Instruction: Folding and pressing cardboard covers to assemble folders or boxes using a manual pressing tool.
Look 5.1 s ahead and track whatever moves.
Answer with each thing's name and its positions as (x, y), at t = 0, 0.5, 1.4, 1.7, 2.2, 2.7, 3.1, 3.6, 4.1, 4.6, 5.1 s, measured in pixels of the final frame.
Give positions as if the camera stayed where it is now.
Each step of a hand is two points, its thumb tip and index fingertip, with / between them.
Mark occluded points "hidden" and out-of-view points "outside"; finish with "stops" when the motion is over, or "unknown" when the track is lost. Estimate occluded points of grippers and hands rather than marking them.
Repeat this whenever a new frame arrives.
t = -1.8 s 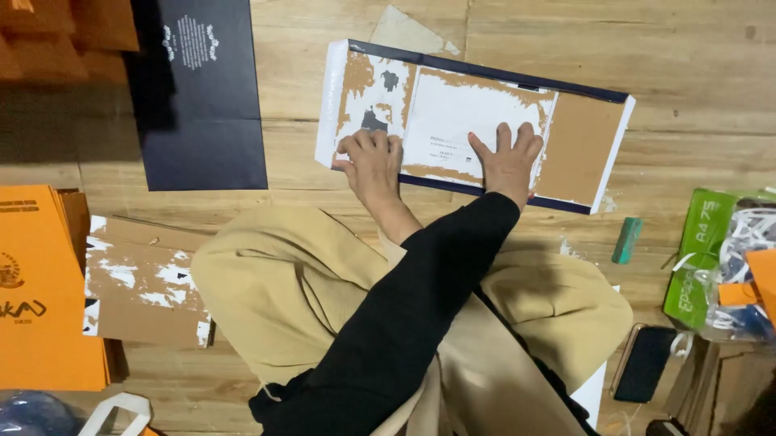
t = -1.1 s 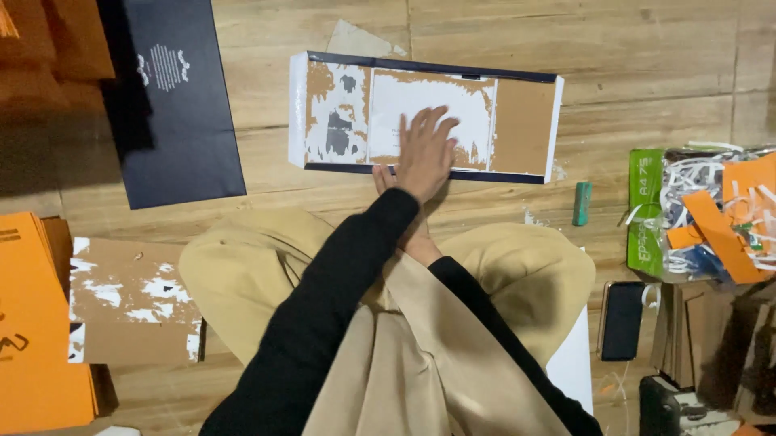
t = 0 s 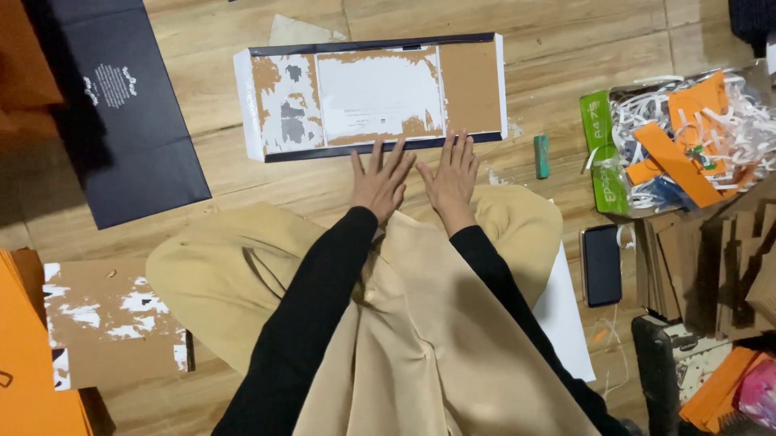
small green pressing tool: (541, 157) (541, 157) (541, 157) (505, 151) (439, 140) (484, 126) (488, 125) (451, 132) (434, 135) (498, 126) (425, 136)
left hand: (405, 185)/(416, 152) (408, 174)/(421, 140) (417, 174)/(427, 136) (419, 176)/(427, 137) (420, 175)/(426, 136) (414, 172)/(425, 137) (410, 171)/(421, 136) (404, 166)/(413, 137) (397, 161)/(414, 139) (396, 157)/(415, 140) (396, 154)/(414, 137)
right hand: (416, 164)/(451, 134) (431, 161)/(450, 133) (434, 159)/(459, 131) (510, 149)/(546, 128) (446, 158)/(446, 135) (484, 143)/(488, 135) (486, 140)/(494, 130) (454, 156)/(452, 134) (435, 157)/(433, 136) (494, 139)/(502, 126) (425, 160)/(427, 139)

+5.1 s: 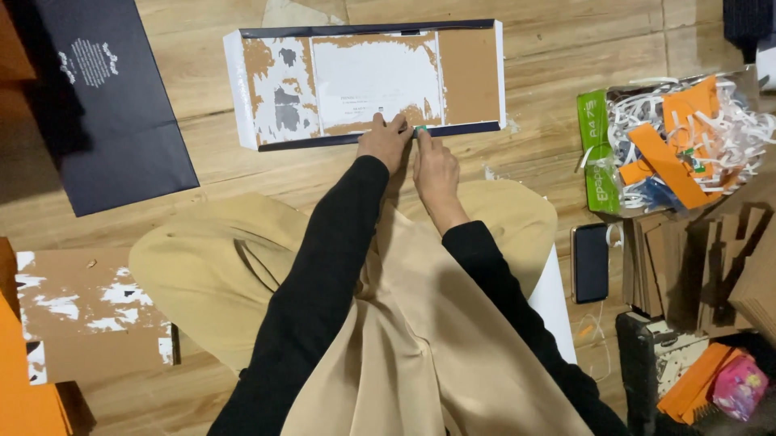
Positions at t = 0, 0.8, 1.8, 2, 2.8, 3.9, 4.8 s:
navy-edged cardboard cover: (367, 85) (367, 85) (371, 83) (376, 84) (383, 80) (375, 77) (387, 91)
small green pressing tool: (421, 132) (431, 126) (335, 157) (313, 153) (290, 127) (387, 130) (432, 125)
left hand: (390, 149)/(409, 132) (392, 147)/(409, 134) (407, 138)/(407, 136) (426, 143)/(414, 136) (435, 145)/(422, 131) (290, 131)/(263, 91) (309, 173)/(298, 141)
right hand: (419, 156)/(422, 135) (430, 150)/(429, 129) (365, 167)/(358, 156) (341, 157)/(334, 145) (313, 136)/(305, 121) (394, 143)/(401, 132) (437, 139)/(442, 129)

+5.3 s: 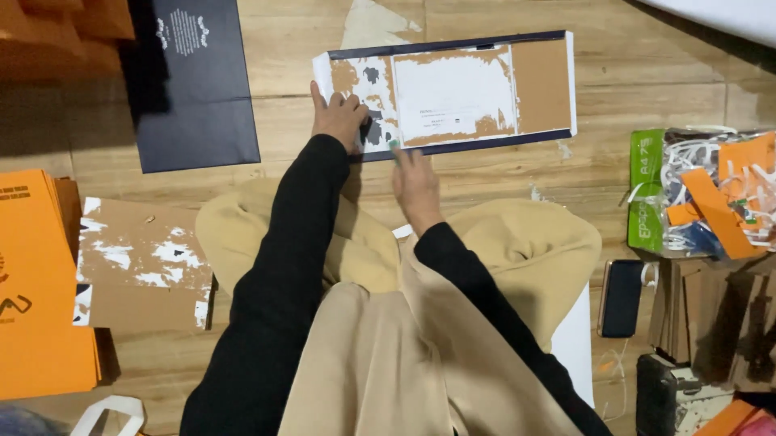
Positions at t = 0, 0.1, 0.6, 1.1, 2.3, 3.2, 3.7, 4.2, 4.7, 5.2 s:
navy-edged cardboard cover: (446, 97) (447, 98) (446, 97) (459, 93) (383, 83) (410, 63) stops
small green pressing tool: (395, 149) (433, 147) (479, 138) (524, 129) (517, 76) (460, 152) (476, 19) (454, 127) (440, 166) (456, 57)
left hand: (356, 149)/(361, 121) (355, 151)/(360, 122) (358, 133)/(367, 109) (419, 128)/(426, 108) (406, 125)/(352, 97) (420, 116)/(403, 81) (421, 121)/(415, 83) stops
right hand: (398, 170)/(395, 151) (432, 164)/(435, 147) (368, 181)/(358, 174) (521, 146)/(528, 134) (522, 84)/(528, 71) (461, 158)/(467, 148) (480, 29)/(485, 25) (462, 140)/(464, 133) (450, 177)/(451, 170) (458, 71)/(465, 59)

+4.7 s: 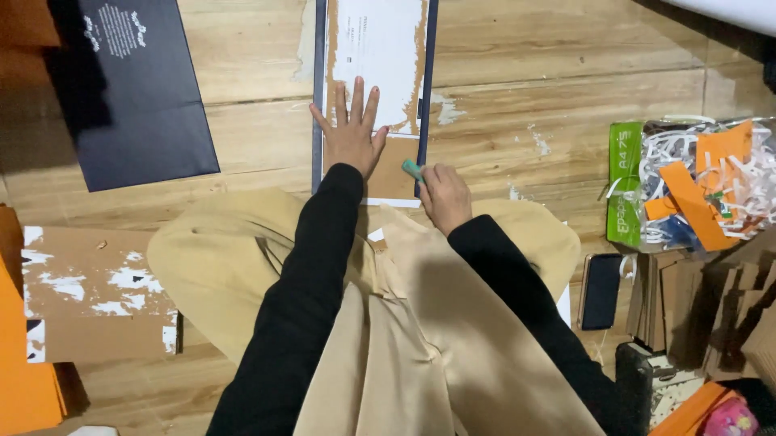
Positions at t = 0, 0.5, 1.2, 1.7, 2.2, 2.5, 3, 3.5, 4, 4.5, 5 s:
small green pressing tool: (413, 171) (426, 52) (414, 172) (475, 182) (477, 182) (477, 182) (477, 182) (477, 182) (477, 182) (477, 182) hidden
left hand: (387, 126)/(375, 87) (388, 125)/(379, 88) (390, 122)/(377, 82) (414, 240)/(407, 239) (411, 253)/(401, 230) (329, 182)/(314, 164) (337, 197)/(339, 159) (343, 180)/(346, 180) (363, 196)/(345, 170) (371, 186)/(349, 167) (370, 185)/(345, 159)
right hand: (424, 183)/(425, 177) (427, 67)/(434, 55) (421, 180)/(426, 174) (470, 201)/(487, 184) (414, 171)/(431, 174) (416, 169)/(428, 172) (439, 155)/(443, 143) (408, 213)/(421, 167) (403, 191)/(415, 178) (399, 190)/(410, 170) (428, 187)/(430, 158)

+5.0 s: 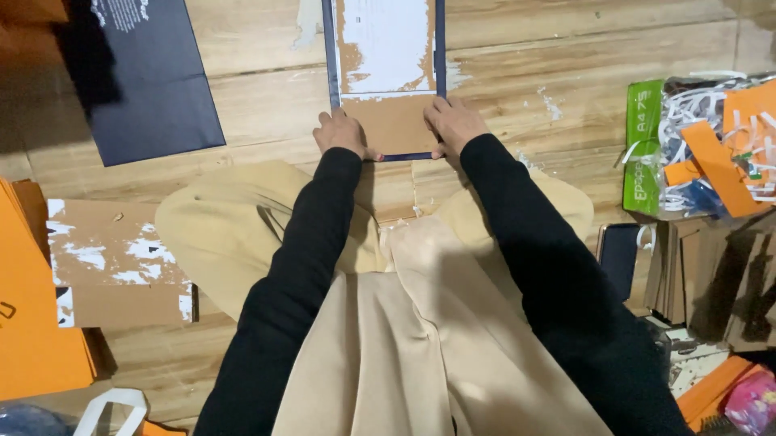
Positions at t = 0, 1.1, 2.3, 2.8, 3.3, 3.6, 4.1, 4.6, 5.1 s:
navy-edged cardboard cover: (386, 46) (389, 36) (390, 40) (391, 39) (385, 37) (389, 35) (382, 10) (375, 9) (398, 13)
small green pressing tool: hidden (479, 138) hidden (370, 163) (384, 157) (391, 153) (524, 145) stops
left hand: (375, 158)/(350, 132) (389, 149)/(368, 129) (393, 110)/(368, 125) (389, 101)/(375, 135) (389, 110)/(370, 132) (382, 104)/(368, 125) (346, 108)/(331, 102) (316, 69)/(305, 55) outside
right hand: (434, 158)/(435, 128) (471, 140)/(485, 135) (374, 166)/(380, 152) (365, 168)/(374, 158) (362, 191)/(357, 175) (386, 163)/(395, 149) (460, 129)/(471, 118) (453, 132)/(468, 99) (508, 45)/(506, 18)

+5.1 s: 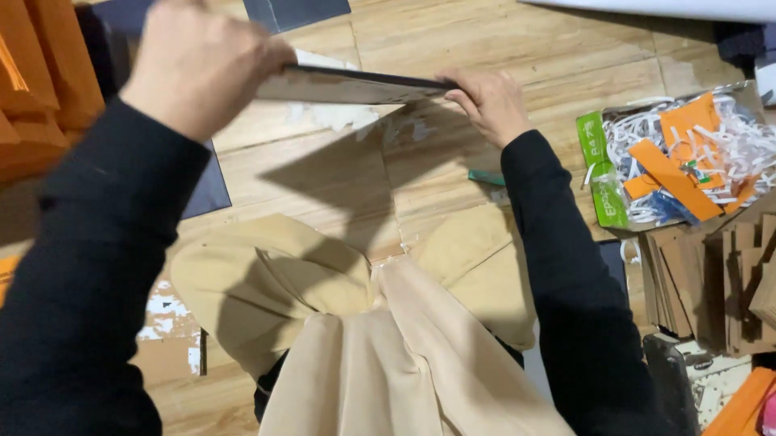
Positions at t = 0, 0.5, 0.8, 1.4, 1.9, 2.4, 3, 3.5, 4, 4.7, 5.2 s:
navy-edged cardboard cover: (358, 85) (380, 84) (365, 108) (361, 110) (357, 116) (361, 116) (346, 108) (339, 108) (340, 112) (327, 101) (326, 122)
small green pressing tool: (486, 178) (486, 178) (486, 178) (486, 178) (486, 178) (486, 178) (486, 178) (431, 159) (379, 180) (424, 154) (401, 193)
right hand: (444, 96)/(440, 78) (430, 128)/(431, 128) (418, 154)/(426, 155) (419, 165)/(424, 168) (396, 198)/(412, 175) (399, 207)/(406, 193) (422, 170)/(411, 144) (434, 172)/(438, 159) (383, 192)/(387, 186) (423, 165)/(432, 158) (399, 197)/(404, 187)

